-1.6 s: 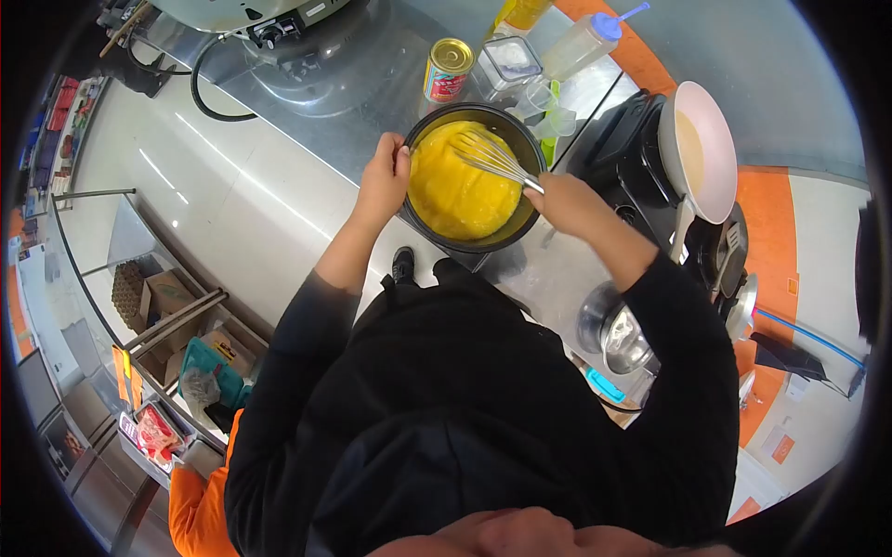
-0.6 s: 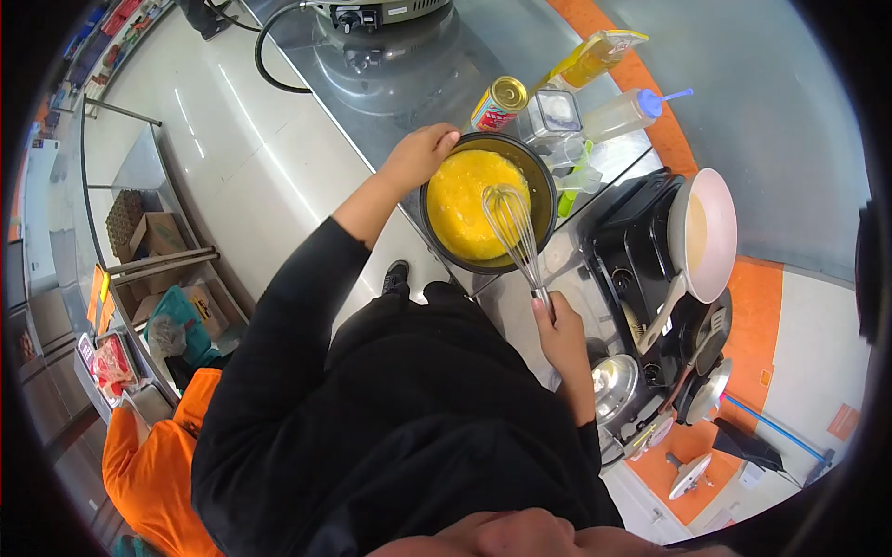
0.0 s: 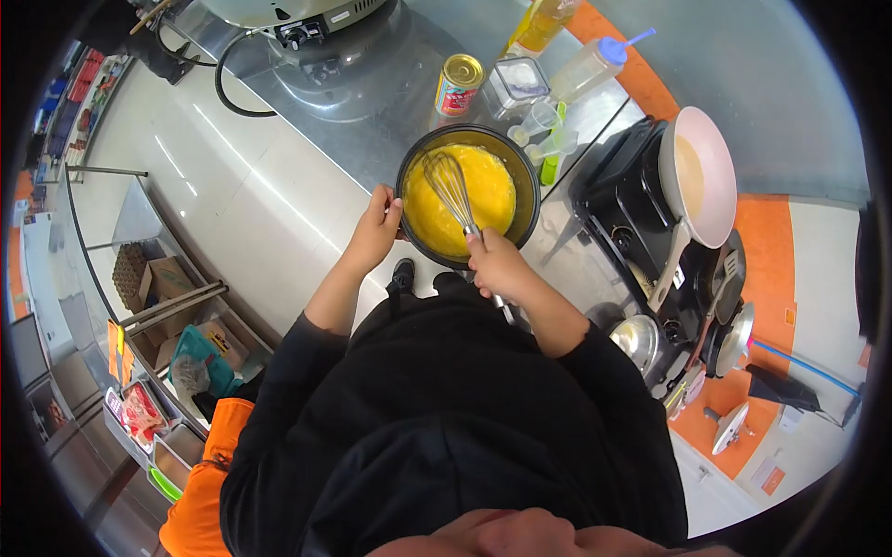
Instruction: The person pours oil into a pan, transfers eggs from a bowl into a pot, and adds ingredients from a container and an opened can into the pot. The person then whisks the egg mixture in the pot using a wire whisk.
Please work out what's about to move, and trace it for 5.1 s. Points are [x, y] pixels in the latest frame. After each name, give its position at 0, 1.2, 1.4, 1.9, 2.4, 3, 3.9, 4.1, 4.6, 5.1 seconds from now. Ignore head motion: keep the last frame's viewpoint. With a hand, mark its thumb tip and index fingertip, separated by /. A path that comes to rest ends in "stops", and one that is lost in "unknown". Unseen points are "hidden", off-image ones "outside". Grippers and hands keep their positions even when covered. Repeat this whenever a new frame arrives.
metal wire whisk: [466, 220] [463, 246] [505, 229] [484, 215] [508, 218] [510, 218] [498, 221] [498, 222] [513, 234] [520, 232]
left hand: [400, 198]/[399, 201] [398, 202]/[401, 205] [397, 200]/[399, 204] [397, 201]/[398, 205] [398, 192]/[398, 194] [402, 196]/[399, 197] [401, 180]/[399, 183] [401, 179]/[398, 178] [403, 152]/[401, 150] [397, 165]/[392, 166]
right hand: [468, 234]/[473, 252] [472, 261]/[481, 275] [519, 249]/[530, 256] [493, 248]/[508, 255] [512, 233]/[528, 226] [521, 224]/[540, 233] [507, 242]/[526, 251] [512, 237]/[532, 248] [531, 258]/[545, 257] [537, 263]/[550, 253]

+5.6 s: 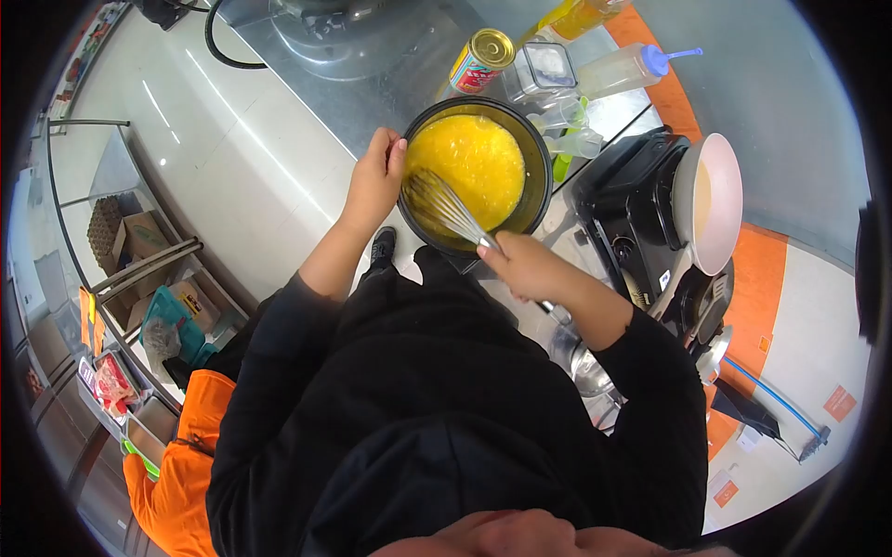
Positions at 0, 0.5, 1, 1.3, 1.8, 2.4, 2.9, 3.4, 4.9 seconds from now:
metal wire whisk: [474, 233] [504, 200] [522, 214] [518, 214] [521, 193] [513, 178] [518, 200] [509, 224] [519, 234]
black pot of egg mixture: [474, 174] [473, 176] [471, 177] [471, 175] [468, 172] [468, 168] [468, 169] [472, 181] [486, 219]
left hand: [403, 143]/[397, 145] [403, 143]/[397, 144] [402, 141]/[397, 141] [404, 139]/[398, 138] [416, 119]/[412, 117] [429, 101]/[424, 98] [429, 98]/[425, 96] [403, 149]/[397, 149] [416, 204]/[419, 206]
right hand: [481, 252]/[502, 269] [501, 234]/[519, 243] [525, 231]/[542, 229] [527, 236]/[545, 250] [523, 211]/[540, 211] [513, 213]/[531, 220] [526, 215]/[544, 215] [525, 232]/[545, 237] [512, 274]/[522, 272]

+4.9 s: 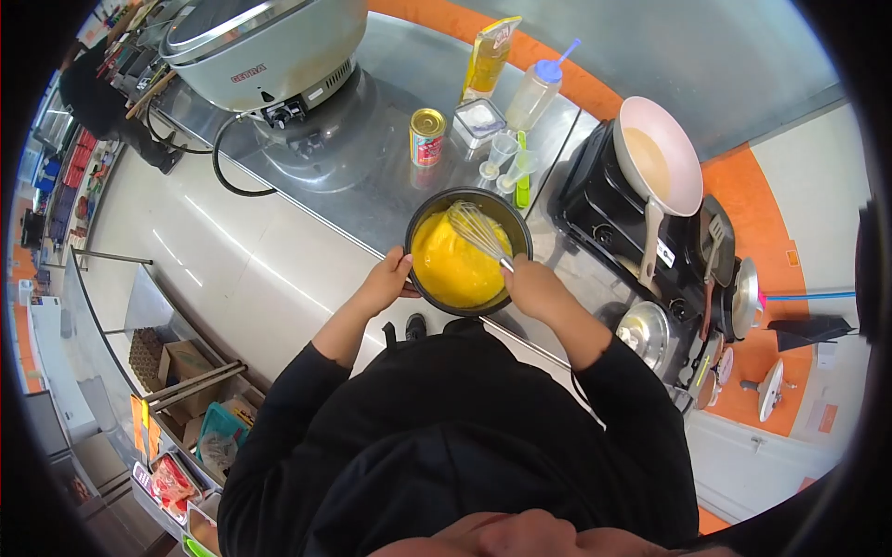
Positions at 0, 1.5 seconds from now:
metal wire whisk: [496, 251] [492, 288]
left hand: [411, 255]/[415, 259] [423, 275]/[431, 276]
right hand: [502, 283]/[513, 282] [504, 298]/[519, 313]

